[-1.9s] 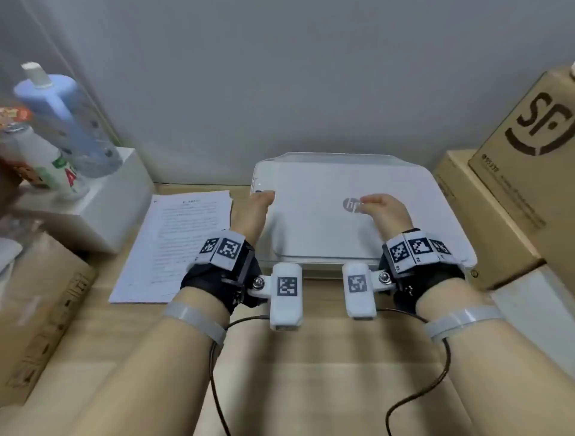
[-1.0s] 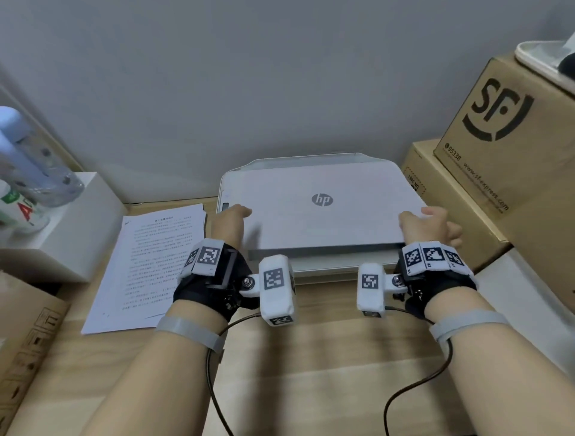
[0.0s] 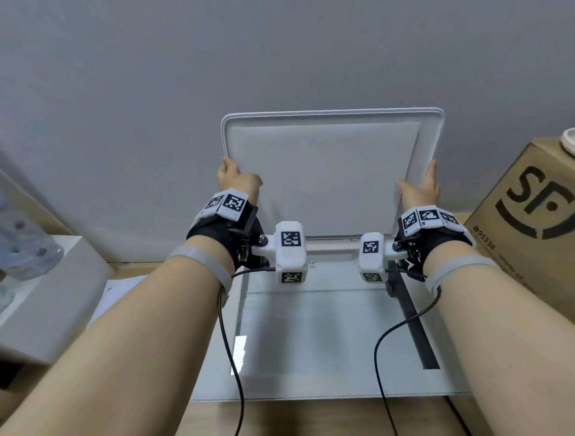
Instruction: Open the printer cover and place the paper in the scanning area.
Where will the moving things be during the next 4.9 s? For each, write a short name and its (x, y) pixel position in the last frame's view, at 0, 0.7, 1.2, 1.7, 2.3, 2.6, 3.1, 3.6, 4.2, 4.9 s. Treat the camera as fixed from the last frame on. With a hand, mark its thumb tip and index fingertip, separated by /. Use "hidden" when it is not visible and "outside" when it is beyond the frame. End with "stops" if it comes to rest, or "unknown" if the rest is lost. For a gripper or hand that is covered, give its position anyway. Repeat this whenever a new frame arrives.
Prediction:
printed paper sheet: (115, 297) (115, 297) (115, 297) (95, 355) (74, 304) (186, 263) (332, 256) (336, 317) (326, 320) (325, 319)
left hand: (255, 180)/(225, 160) (139, 269)/(132, 245) (60, 385)/(52, 364) (77, 397)/(72, 379) (80, 280)/(57, 263) (89, 214)/(113, 215) (260, 280)/(252, 255) (264, 330)/(259, 300) (262, 341)/(257, 313) (267, 345)/(254, 310)
right hand: (400, 180)/(435, 160) (236, 246)/(228, 240) (125, 373)/(142, 353) (163, 364)/(180, 348) (146, 302)/(139, 294) (269, 243)/(254, 232) (423, 284)/(395, 271) (376, 351)/(375, 340) (378, 341)/(383, 309) (377, 342)/(384, 310)

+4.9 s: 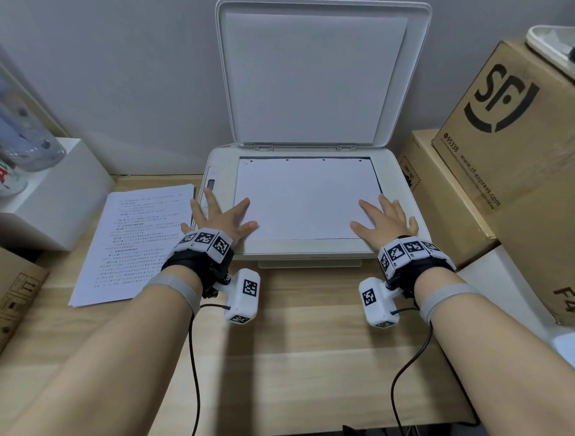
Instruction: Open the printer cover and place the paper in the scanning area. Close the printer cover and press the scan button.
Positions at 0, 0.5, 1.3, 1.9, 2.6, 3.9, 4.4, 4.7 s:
white HP printer cover: (319, 76) (319, 76) (319, 76) (319, 76) (319, 76) (319, 81) (327, 113) (314, 159)
left hand: (259, 223)/(248, 199) (259, 223)/(247, 198) (258, 226)/(243, 193) (260, 225)/(250, 187) (262, 227)/(250, 183) (251, 47)/(207, 21) (204, 67)/(204, 82) (233, 168)/(219, 154)
right hand: (351, 223)/(359, 202) (291, 213)/(293, 190) (308, 192)/(316, 178) (333, 186)/(340, 177) (314, 182)/(319, 169) (385, 59)/(434, 31) (443, 58)/(457, 80) (427, 165)/(434, 151)

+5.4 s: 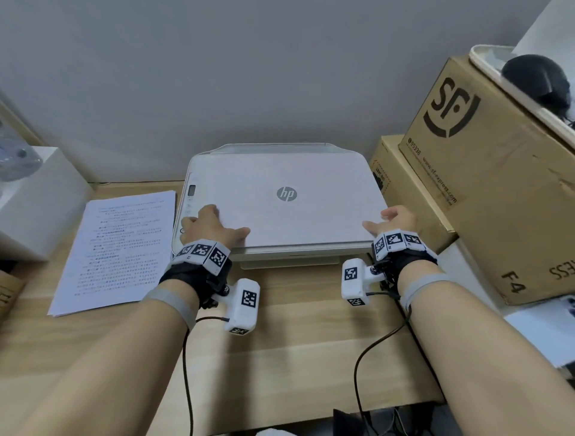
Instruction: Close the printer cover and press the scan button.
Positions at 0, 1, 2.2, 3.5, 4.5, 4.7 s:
left hand: (246, 228)/(215, 211) (160, 219)/(183, 196) (180, 212)/(184, 200) (222, 221)/(173, 207) stops
right hand: (358, 223)/(377, 217) (338, 207)/(361, 192) (338, 207)/(361, 192) (342, 219)/(387, 198) stops

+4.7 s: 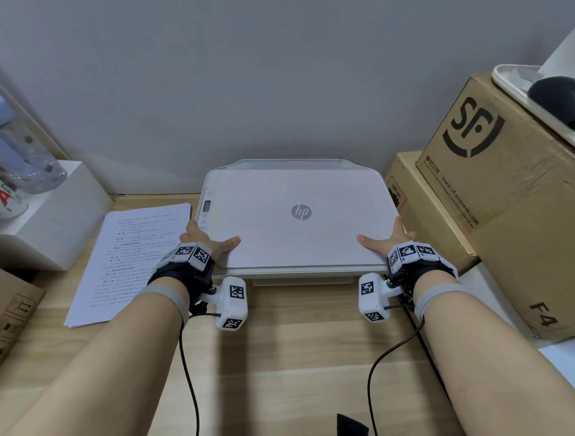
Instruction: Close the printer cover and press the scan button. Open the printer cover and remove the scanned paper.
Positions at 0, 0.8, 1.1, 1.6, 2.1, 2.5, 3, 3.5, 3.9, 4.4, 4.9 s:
white HP printer cover: (301, 214) (301, 214) (301, 213) (305, 180) (312, 117) (307, 104) (308, 104) (306, 109) stops
printed paper sheet: hidden hidden hidden (301, 221) (301, 221) (301, 221) (301, 221) (301, 221) (299, 216) (305, 201) (292, 258)
left hand: (237, 238)/(190, 225) (238, 240)/(218, 219) (234, 241)/(215, 222) (206, 182)/(220, 180) (222, 151)/(222, 109) (226, 134)/(216, 98) (248, 153)/(220, 129) (246, 238)/(233, 211) (247, 243)/(234, 219) (248, 230)/(224, 207) (219, 289)/(220, 279)
right hand: (358, 239)/(400, 218) (364, 245)/(400, 228) (378, 233)/(400, 239) (464, 183)/(419, 187) (395, 131)/(406, 119) (374, 125)/(389, 117) (368, 143)/(385, 130) (356, 227)/(370, 225) (346, 235)/(369, 232) (360, 224)/(368, 207) (348, 293)/(354, 290)

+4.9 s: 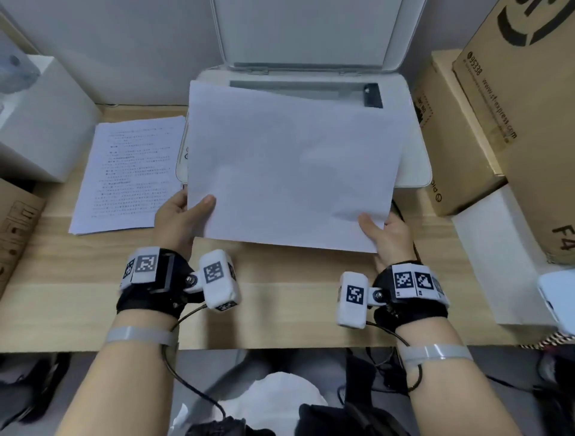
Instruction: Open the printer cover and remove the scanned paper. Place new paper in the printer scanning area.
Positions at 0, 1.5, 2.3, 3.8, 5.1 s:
printed paper sheet: (292, 171) (284, 255) stops
printed paper sheet: (133, 173) (133, 173) (127, 168) (261, 58) (306, 128)
left hand: (212, 199)/(211, 188) (105, 227)/(84, 223) (85, 212)/(75, 213) (167, 112)/(163, 99) (233, 156)/(228, 131)
right hand: (350, 209)/(357, 208) (171, 234)/(182, 215) (169, 214)/(182, 208) (331, 66)/(338, 47) (368, 158)/(382, 137)

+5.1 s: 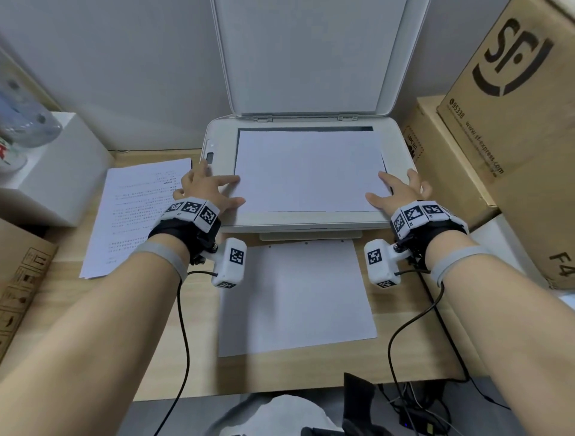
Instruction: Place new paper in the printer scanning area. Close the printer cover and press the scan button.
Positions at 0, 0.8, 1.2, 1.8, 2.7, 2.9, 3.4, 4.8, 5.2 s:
white HP printer cover: (316, 49) (316, 49) (316, 49) (316, 49) (316, 49) (316, 49) (316, 49) (316, 49) outside
left hand: (243, 198)/(237, 175) (244, 200)/(238, 180) (243, 201)/(237, 182) (244, 202)/(238, 181) (255, 199)/(256, 172) (257, 200)/(252, 166) (257, 203)/(252, 165) (260, 153)/(253, 128) (249, 31)/(198, 13)
right hand: (369, 195)/(380, 175) (369, 192)/(380, 175) (368, 191)/(379, 174) (368, 192)/(380, 175) (327, 192)/(333, 171) (353, 185)/(367, 166) (303, 171)/(311, 155) (362, 100)/(372, 119) (391, 22)/(421, 26)

